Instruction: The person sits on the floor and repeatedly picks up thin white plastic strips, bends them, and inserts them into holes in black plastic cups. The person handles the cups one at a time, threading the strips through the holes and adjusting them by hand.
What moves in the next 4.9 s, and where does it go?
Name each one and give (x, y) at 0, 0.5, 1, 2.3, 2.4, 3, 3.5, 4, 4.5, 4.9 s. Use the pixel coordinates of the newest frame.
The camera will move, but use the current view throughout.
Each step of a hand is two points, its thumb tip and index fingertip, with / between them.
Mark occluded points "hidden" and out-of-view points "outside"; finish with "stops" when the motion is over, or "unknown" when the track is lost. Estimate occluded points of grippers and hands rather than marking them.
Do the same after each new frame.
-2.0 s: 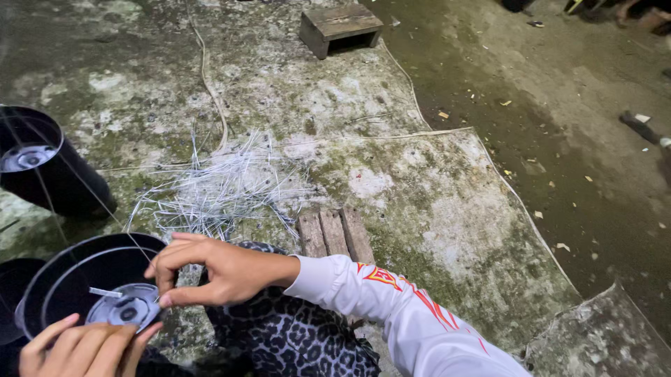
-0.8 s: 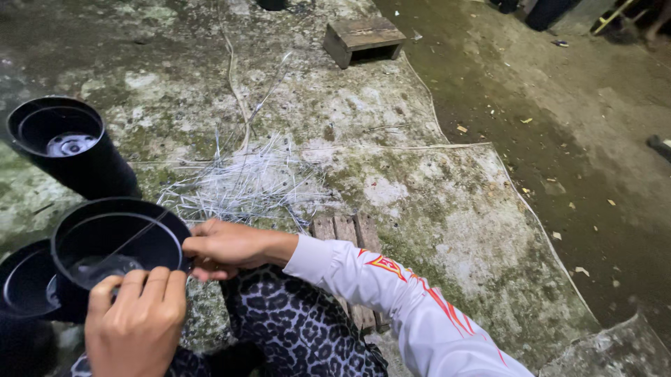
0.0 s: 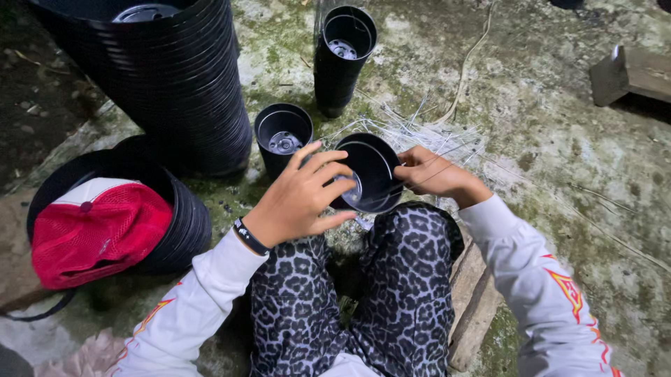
small black plastic pot: (365, 173) (352, 196) (343, 197) (343, 197) (344, 196) (347, 199) (356, 188) (357, 183) (358, 180) (372, 203)
thin white wire hanger: (451, 165) (384, 180) (374, 161) (370, 141) (370, 140) (359, 140) (391, 121) (381, 128) (390, 119) (409, 136)
left hand: (349, 216)/(347, 190) (364, 227)/(356, 223) (358, 240)/(355, 230) (360, 240)/(366, 236) (360, 237)/(365, 233) (356, 248)/(355, 240) (354, 219)/(346, 218) (338, 210)/(331, 198) (350, 214)/(336, 191) (324, 210)/(330, 200)
right hand: (397, 171)/(394, 168) (402, 170)/(398, 163) (371, 214)/(373, 212) (365, 200)/(371, 205) (366, 200)/(370, 202) (377, 235)/(372, 223) (356, 234)/(361, 224) (348, 236)/(348, 229) (359, 229)/(361, 226) (400, 237)/(401, 223)

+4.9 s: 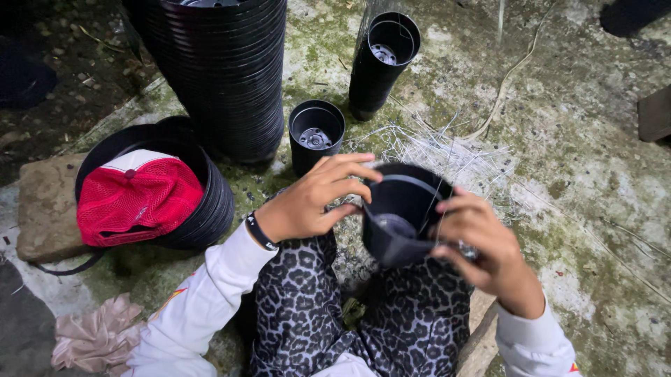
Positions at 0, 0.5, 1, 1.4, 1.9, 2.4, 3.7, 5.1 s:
small black plastic pot: (405, 212) (394, 187) (377, 221) (376, 218) (373, 222) (429, 97) (406, 32) (406, 32)
thin white wire hanger: (453, 152) (411, 140) (421, 117) (422, 124) (414, 119) hidden hidden hidden
left hand: (356, 212)/(364, 203) (398, 223)/(398, 207) (420, 83)/(435, 81) (439, 78)/(447, 103) (439, 48)/(432, 77) (391, 134)/(391, 119) (371, 182)/(370, 162) (376, 191)/(384, 175)
right hand: (428, 250)/(432, 237) (390, 232)/(390, 189) (383, 267)/(394, 255) (376, 266)/(379, 252) (354, 259)/(361, 250) (436, 133)/(422, 119) (403, 111)/(410, 84) (426, 233)/(431, 231)

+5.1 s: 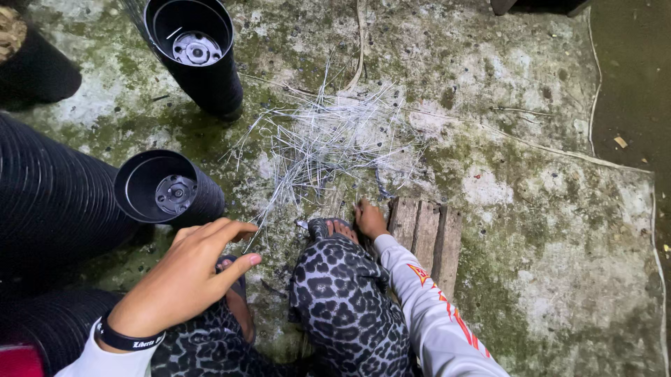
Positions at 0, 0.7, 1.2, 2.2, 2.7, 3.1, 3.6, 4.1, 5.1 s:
thin white wire strips: hidden (352, 137) (284, 140) (237, 77) (216, 115) (202, 128) (205, 131) (247, 93) (222, 91)
left hand: (255, 259)/(257, 226) (276, 236)/(274, 227) (297, 169)/(316, 174) (294, 182)/(299, 172) (250, 142)/(251, 142) (187, 123)/(192, 118) (144, 123)/(151, 118) (185, 168)/(180, 126) (294, 185)/(295, 179)
right hand: (353, 204)/(357, 198) (350, 152)/(347, 150) (312, 212)/(294, 207) (306, 173)/(310, 194) (306, 181)/(311, 196) (318, 191)/(324, 206) (346, 186)/(354, 202) (349, 181)/(358, 198) (314, 194)/(316, 209)

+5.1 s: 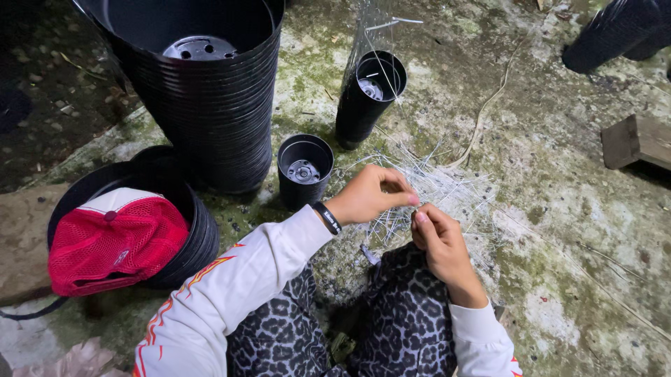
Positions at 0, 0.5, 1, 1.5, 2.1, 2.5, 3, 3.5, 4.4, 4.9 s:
thin white wire strips: (404, 120) (379, 148) (367, 151) (363, 149) (365, 159) (371, 166) (386, 160) (375, 163) (423, 163) (412, 195)
left hand: (416, 199)/(416, 197) (365, 131)/(370, 132) (333, 118)/(340, 118) (318, 101)/(321, 102) (309, 95)/(313, 97) (315, 98)/(316, 96) (333, 102)/(331, 102) (322, 100)/(319, 102) (331, 154)/(336, 143) (404, 217)/(406, 208)
right hand: (421, 215)/(416, 228) (417, 226)/(420, 241) (423, 230)/(426, 247) (420, 230)/(426, 246) (420, 236)/(426, 244) (429, 240)/(432, 242) (450, 231)/(430, 231) (434, 236)/(433, 246) (504, 199)/(498, 202) (421, 183)/(422, 194)

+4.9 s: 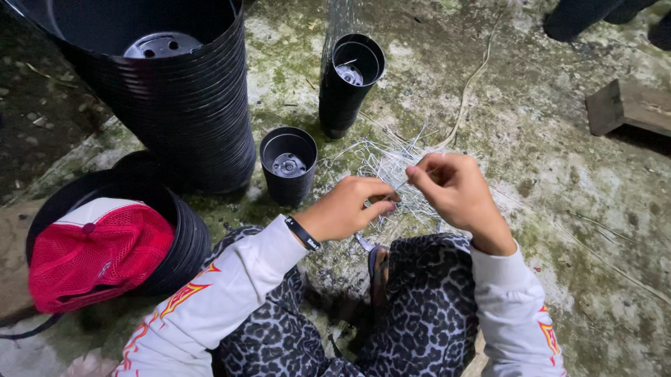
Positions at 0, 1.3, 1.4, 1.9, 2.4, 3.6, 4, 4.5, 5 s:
thin white wire strips: (402, 185) (389, 188) (390, 188) (389, 194) (392, 185) (386, 183) (387, 187) (398, 183) (422, 170)
left hand: (395, 209)/(397, 200) (384, 194)/(382, 186) (384, 195)/(386, 188) (383, 199)/(381, 193) (374, 192)/(370, 188) (380, 187)/(384, 185) (378, 187)/(383, 188) (380, 192)/(384, 193) (374, 191)/(377, 187)
right hand: (410, 172)/(413, 184) (395, 181)/(394, 182) (396, 182)/(394, 184) (393, 190)/(392, 190) (393, 194)/(393, 198) (389, 184)/(391, 184) (391, 183)/(402, 183) (406, 172)/(405, 173) (460, 141)/(461, 149)

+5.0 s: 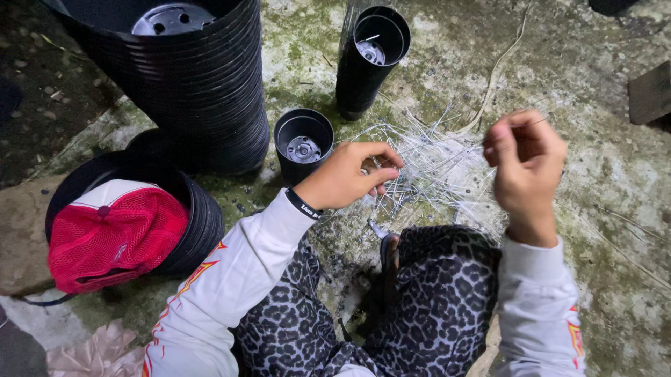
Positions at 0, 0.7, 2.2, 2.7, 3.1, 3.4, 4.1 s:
thin white wire strips: (451, 154) (536, 119) (376, 117) (388, 133) (392, 126) (394, 121) (452, 125)
left hand: (397, 174)/(400, 170) (390, 178)/(391, 177) (361, 84)/(362, 83) (342, 76)/(346, 84) (338, 72)/(340, 80) (345, 65)/(346, 75) (339, 84)/(345, 87)
right hand: (497, 125)/(497, 133) (602, 102)/(593, 116) (430, 175)/(412, 192) (457, 186)/(474, 205) (459, 187)/(478, 199) (457, 176)/(474, 184) (490, 176)/(486, 192)

